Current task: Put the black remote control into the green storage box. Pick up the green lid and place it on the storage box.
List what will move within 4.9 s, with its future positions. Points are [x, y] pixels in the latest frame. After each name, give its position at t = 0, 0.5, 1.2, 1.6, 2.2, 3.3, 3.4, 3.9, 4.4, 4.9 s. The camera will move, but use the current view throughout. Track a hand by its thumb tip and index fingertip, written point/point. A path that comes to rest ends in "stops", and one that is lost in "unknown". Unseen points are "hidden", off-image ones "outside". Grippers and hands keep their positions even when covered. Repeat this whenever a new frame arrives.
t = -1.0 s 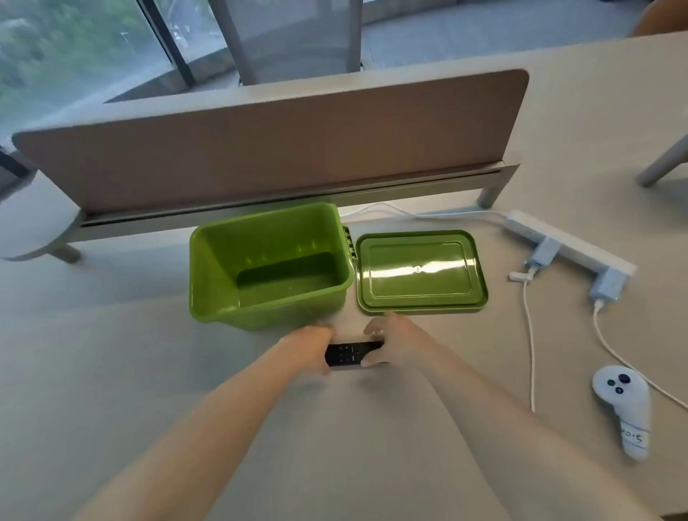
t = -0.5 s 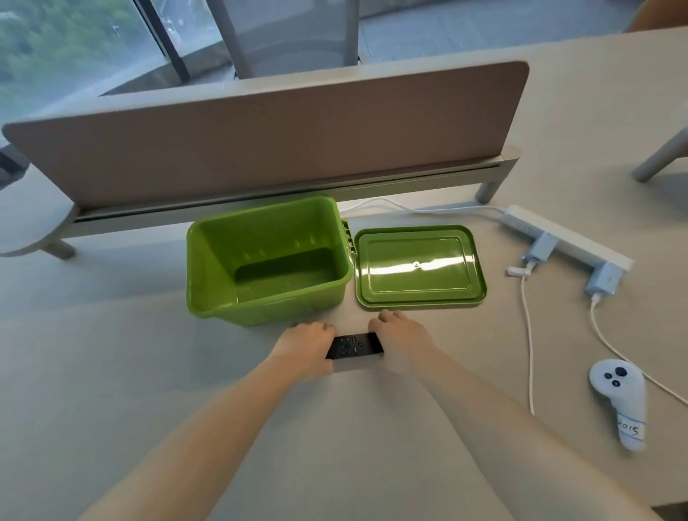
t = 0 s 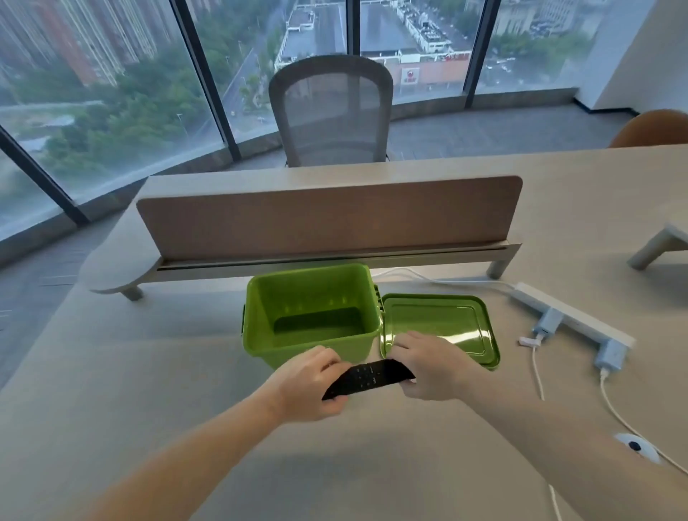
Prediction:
black remote control: [368, 376] [325, 305] [320, 317] [317, 331] [332, 333] stops
green plastic lid: [441, 329] [441, 329] [441, 329] [441, 329] [441, 329] [441, 329] [441, 329] [440, 331] [443, 331] [458, 322]
left hand: [345, 395]/[349, 369] [298, 319]/[297, 293] [302, 317]/[302, 302] [301, 323]/[303, 313] [298, 314]/[301, 301] [336, 333]/[337, 319] [332, 335]/[335, 329] [323, 338]/[331, 338] [318, 338]/[328, 342] [347, 342]/[336, 323]
right hand: [403, 378]/[394, 364] [351, 309]/[342, 287] [348, 309]/[342, 308] [342, 320]/[337, 320] [341, 310]/[339, 302] [430, 359]/[424, 352] [438, 361]/[428, 358] [437, 369]/[422, 358] [439, 362]/[426, 357] [456, 334]/[441, 324]

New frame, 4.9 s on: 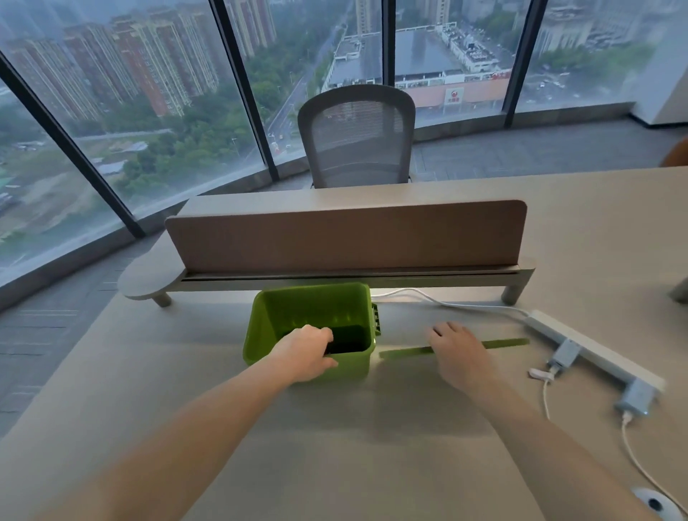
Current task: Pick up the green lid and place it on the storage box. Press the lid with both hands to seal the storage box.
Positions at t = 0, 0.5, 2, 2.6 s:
green plastic lid: [456, 347] [420, 310] [307, 320] [315, 325]
left hand: [337, 359]/[330, 340] [354, 332]/[360, 319] [244, 309]/[237, 296] [256, 315]/[248, 301]
right hand: [451, 360]/[435, 348] [407, 291]/[387, 281] [367, 303]/[373, 289] [370, 307]/[375, 291]

